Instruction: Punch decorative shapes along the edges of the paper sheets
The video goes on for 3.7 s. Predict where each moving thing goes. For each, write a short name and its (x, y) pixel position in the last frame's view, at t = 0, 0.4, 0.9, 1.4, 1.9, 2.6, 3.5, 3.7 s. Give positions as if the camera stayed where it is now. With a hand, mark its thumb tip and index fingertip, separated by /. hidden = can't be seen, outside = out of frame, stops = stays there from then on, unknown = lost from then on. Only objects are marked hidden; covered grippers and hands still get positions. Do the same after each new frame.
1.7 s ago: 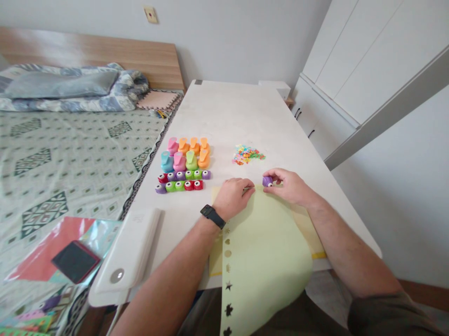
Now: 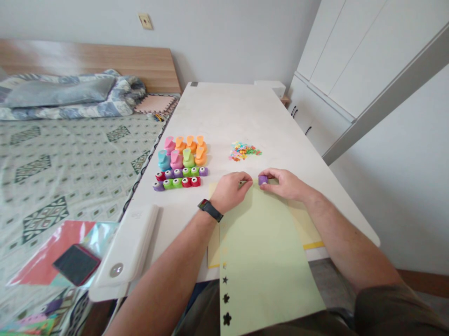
small purple craft punch: (262, 180) (263, 181) (263, 180) (262, 181) (262, 181) (262, 181) (272, 164) (270, 163)
left hand: (251, 182)/(252, 184) (251, 183)/(253, 184) (251, 183)/(253, 184) (252, 183)/(252, 184) (269, 193)/(262, 180) (268, 192)/(262, 179) (253, 187)/(255, 180) (253, 188)/(255, 181)
right hand: (262, 187)/(258, 179) (262, 188)/(260, 181) (262, 188)/(260, 182) (261, 188)/(260, 182) (263, 188)/(258, 181) (262, 188)/(257, 181) (277, 157)/(268, 166) (274, 156)/(266, 165)

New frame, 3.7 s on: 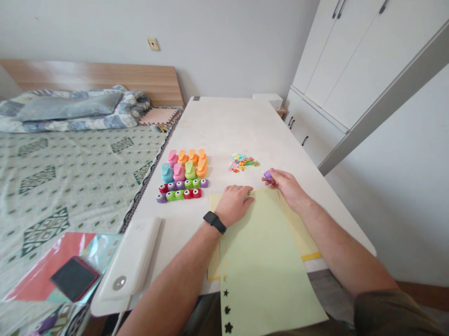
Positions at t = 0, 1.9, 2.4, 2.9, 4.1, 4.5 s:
small purple craft punch: (267, 175) (206, 192) stops
light green paper sheet: (264, 253) (264, 253) (264, 253) (264, 253) (263, 244) (263, 239)
right hand: (272, 169)/(265, 176) (206, 197)/(211, 192) (209, 191)/(209, 190) (213, 181)/(218, 178) (270, 187)/(268, 187) (270, 184)/(269, 184)

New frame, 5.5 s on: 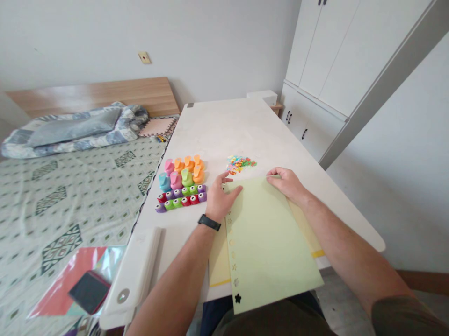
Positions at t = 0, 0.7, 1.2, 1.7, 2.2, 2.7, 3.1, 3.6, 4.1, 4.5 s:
left hand: (240, 186)/(229, 173) (237, 182)/(232, 181) (222, 175)/(233, 183) (218, 173)/(232, 183) (224, 174)/(233, 183) (237, 182)/(234, 184) (235, 183)/(233, 184) (235, 183)/(233, 184) stops

